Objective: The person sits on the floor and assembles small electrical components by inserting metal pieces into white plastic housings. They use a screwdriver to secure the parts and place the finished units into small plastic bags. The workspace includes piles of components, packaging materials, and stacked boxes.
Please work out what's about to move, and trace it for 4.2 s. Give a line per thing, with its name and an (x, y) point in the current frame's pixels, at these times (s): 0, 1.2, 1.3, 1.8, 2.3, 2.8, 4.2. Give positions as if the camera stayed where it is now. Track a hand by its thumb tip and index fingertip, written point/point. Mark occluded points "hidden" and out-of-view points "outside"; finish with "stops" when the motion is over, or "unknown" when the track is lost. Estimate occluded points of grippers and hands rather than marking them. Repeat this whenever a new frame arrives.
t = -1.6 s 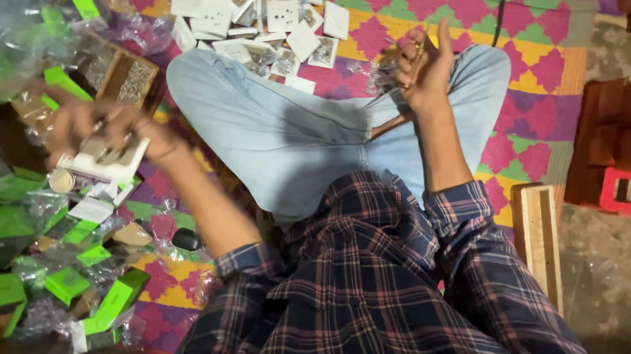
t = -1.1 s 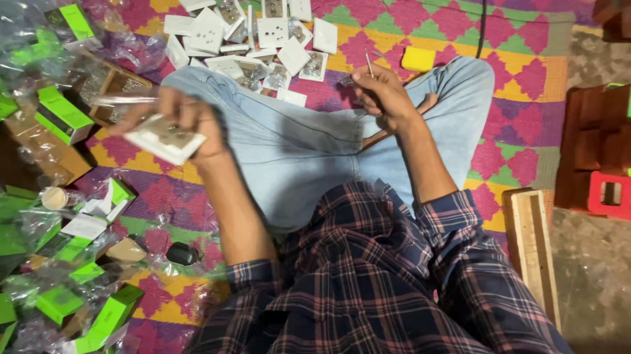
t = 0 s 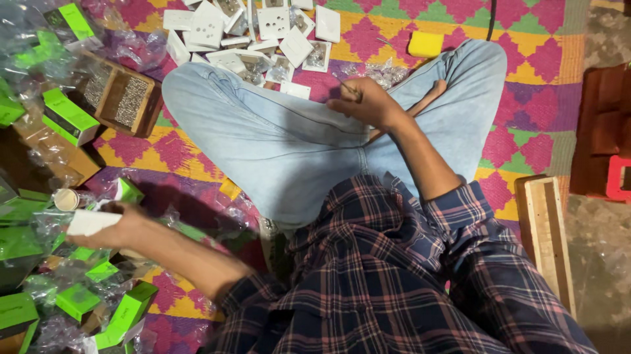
small screwdriver: (349, 90) (406, 35) (404, 47) (369, 58) (362, 65) (378, 67) (355, 64)
white square switch plate: (295, 91) hidden hidden hidden (340, 69) (348, 78) (327, 69)
left hand: (69, 233)/(73, 220) (308, 80)/(302, 78) (308, 82)/(298, 75) (312, 84)/(309, 74) (326, 65)/(318, 49) (336, 69)/(339, 47) (330, 43)/(341, 46)
right hand: (328, 105)/(359, 103) (382, 41)/(395, 22) (381, 50)/(388, 39) (373, 64)/(360, 69) (357, 73)/(356, 63) (364, 64)/(361, 55) (356, 66)/(355, 57)

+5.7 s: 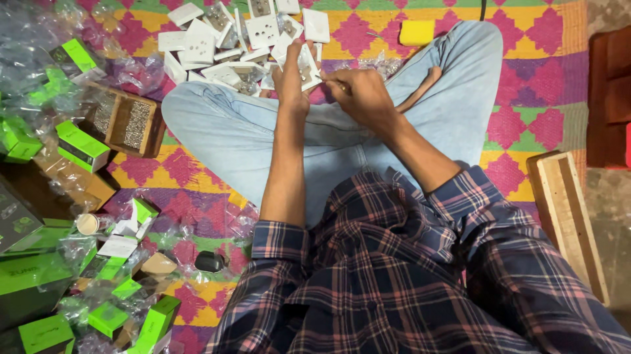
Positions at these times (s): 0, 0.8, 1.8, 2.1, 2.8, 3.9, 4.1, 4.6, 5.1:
small screwdriver: (333, 83) (319, 87) (342, 87) (341, 84) (337, 77) (350, 75) (349, 76) (350, 81) (359, 73)
white square switch plate: (306, 69) (300, 68) (311, 72) (308, 64) (322, 71) (335, 75) (333, 75) (337, 77) (341, 73)
small clear plastic bag: (306, 69) (300, 68) (311, 72) (308, 64) (323, 68) (335, 73) (333, 72) (337, 75) (342, 71)
left hand: (297, 42)/(305, 40) (286, 48)/(296, 47) (305, 71)/(298, 50) (292, 61)/(292, 51) (308, 41)/(331, 44) (318, 41)/(350, 59) (317, 41)/(349, 59) (325, 47)/(348, 63) (335, 45)/(357, 61)
right hand: (331, 84)/(327, 75) (320, 89)/(321, 93) (339, 84)/(334, 87) (323, 89)/(324, 97) (340, 90)/(340, 73) (346, 89)/(349, 74) (348, 87)/(349, 72) (355, 84)/(352, 72) (354, 81)/(361, 71)

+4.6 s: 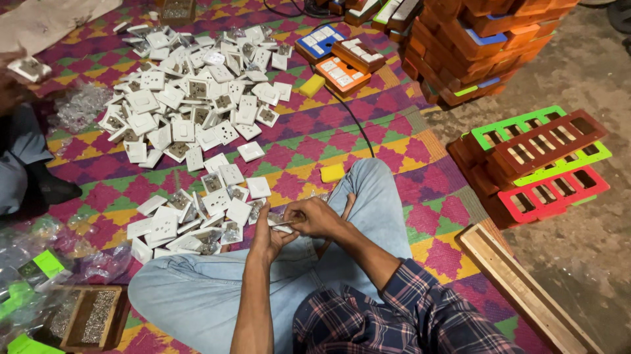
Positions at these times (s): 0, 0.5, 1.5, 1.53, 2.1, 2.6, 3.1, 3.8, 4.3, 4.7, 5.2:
small screwdriver: (288, 223) (292, 216) (290, 211) (290, 211) (295, 208) (303, 199) (317, 177) (286, 214) (287, 210) (288, 208) (305, 191)
white square switch plate: (279, 223) (281, 219) (284, 221) (284, 221) (286, 222) (281, 211) (280, 219) (282, 220) (286, 224) (283, 225) (278, 222)
left hand: (266, 205)/(287, 211) (272, 202)/(293, 208) (272, 201)/(291, 208) (271, 201)/(293, 207) (283, 203)/(294, 210) (283, 211)/(279, 202) (274, 214)/(276, 200) (268, 203)/(281, 203) (267, 202)/(289, 202) (273, 205)/(291, 207) (277, 210)/(280, 204)
right hand: (292, 224)/(287, 217) (291, 222)/(293, 214) (286, 222)/(290, 208) (286, 221)/(290, 206) (290, 216)/(288, 209) (293, 201)/(293, 202) (311, 181)/(313, 186) (276, 228)/(277, 210) (282, 222)/(286, 208) (290, 219)/(293, 214) (295, 201)/(299, 192)

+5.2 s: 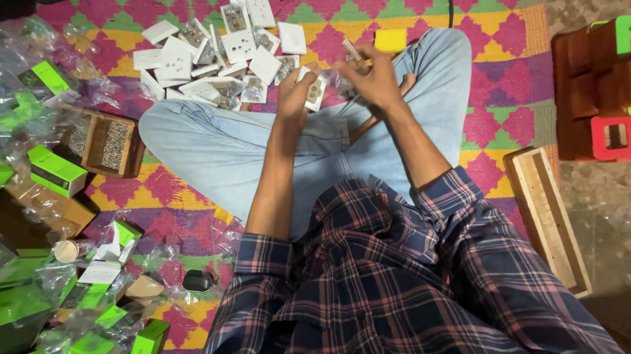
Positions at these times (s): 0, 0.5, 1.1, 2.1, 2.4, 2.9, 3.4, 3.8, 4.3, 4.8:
small screwdriver: (356, 56) (350, 61) (345, 65) (358, 89) (362, 96) (367, 42) (343, 66) (342, 67) (365, 62) (322, 95)
white square switch plate: (312, 89) (325, 88) (333, 99) (335, 85) (309, 86) (216, 124) (269, 82) (303, 80) (338, 84) (314, 94)
small clear plastic bag: (317, 87) (331, 76) (335, 79) (354, 62) (363, 59) (164, 130) (253, 93) (282, 103) (260, 113) (191, 165)
left hand: (313, 73)/(318, 66) (329, 72)/(332, 71) (334, 88)/(339, 75) (318, 81)/(322, 56) (300, 68)/(309, 56) (190, 134)/(177, 87) (229, 67)/(258, 53) (268, 57)/(294, 49) (250, 76)/(267, 82) (154, 126)/(164, 138)
right hand: (340, 66)/(347, 54) (334, 68)/(346, 75) (332, 73)/(338, 74) (351, 51)/(354, 43) (383, 31)/(384, 36) (367, 58)/(360, 42) (340, 73)/(333, 71) (331, 83)/(339, 79) (355, 79)/(359, 73) (321, 113)/(322, 72)

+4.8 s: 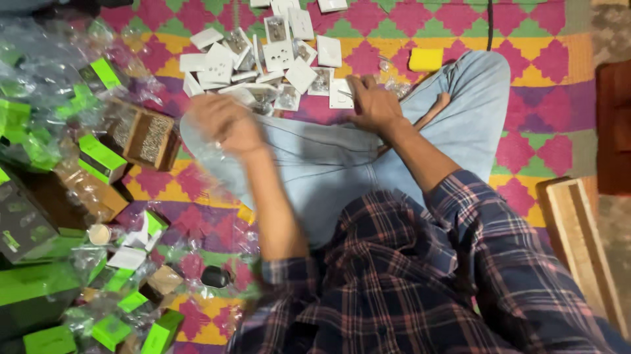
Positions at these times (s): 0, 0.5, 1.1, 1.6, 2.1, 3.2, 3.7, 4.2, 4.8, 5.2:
small screwdriver: (348, 95) (356, 81) (385, 51) (374, 52) (364, 58) (358, 67) stops
white square switch plate: (341, 93) (344, 98) outside outside outside hidden hidden hidden hidden hidden
white square switch plate: (320, 81) (320, 81) (320, 72) (320, 58) (299, 47) (324, 69) (327, 73) (330, 72) (325, 75) (321, 74)
left hand: (185, 112)/(193, 124) (248, 62)/(252, 48) (322, 83)/(315, 51) (338, 64)/(323, 47) (286, 41)/(293, 21) (312, 59)/(322, 63) (317, 65)/(328, 71) (322, 66)/(333, 71) (319, 66)/(331, 71) (312, 64)/(327, 62)
right hand: (345, 113)/(351, 73) (348, 100)/(366, 93) (376, 54)/(376, 53) (376, 57)/(367, 51) (364, 66)/(368, 54) (361, 74)/(364, 61) (365, 75)/(359, 64) (370, 75)/(361, 65) (373, 79)/(360, 67) (377, 77)/(365, 66)

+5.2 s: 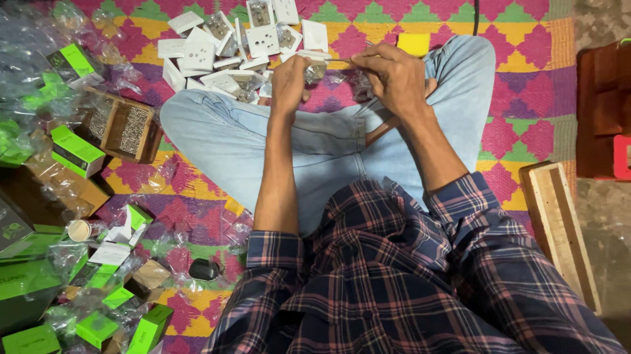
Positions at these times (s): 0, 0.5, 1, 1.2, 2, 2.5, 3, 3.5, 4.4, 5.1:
small screwdriver: (345, 61) (342, 60) (343, 73) (350, 67) (337, 87) (330, 92) (316, 102) (326, 91) (366, 82) (368, 77)
white square switch plate: (313, 67) (310, 66) (301, 65) (303, 64) (300, 67) (294, 67) (288, 75) (300, 69) (332, 81) (344, 84)
left hand: (303, 57)/(318, 55) (298, 55)/(313, 52) (283, 50)/(300, 56) (285, 49)/(302, 55) (280, 54)/(296, 59) (269, 65)/(281, 60) (267, 78)/(274, 68) (283, 62)/(280, 50) (340, 64)/(347, 75) (349, 73)/(342, 73)
right hand: (368, 69)/(356, 59) (358, 69)/(351, 57) (340, 78)/(342, 67) (348, 70)/(350, 58) (332, 91)/(335, 84) (323, 97)/(328, 91) (314, 101)/(320, 105) (338, 94)/(331, 94) (352, 88)/(352, 74) (360, 91)/(359, 80)

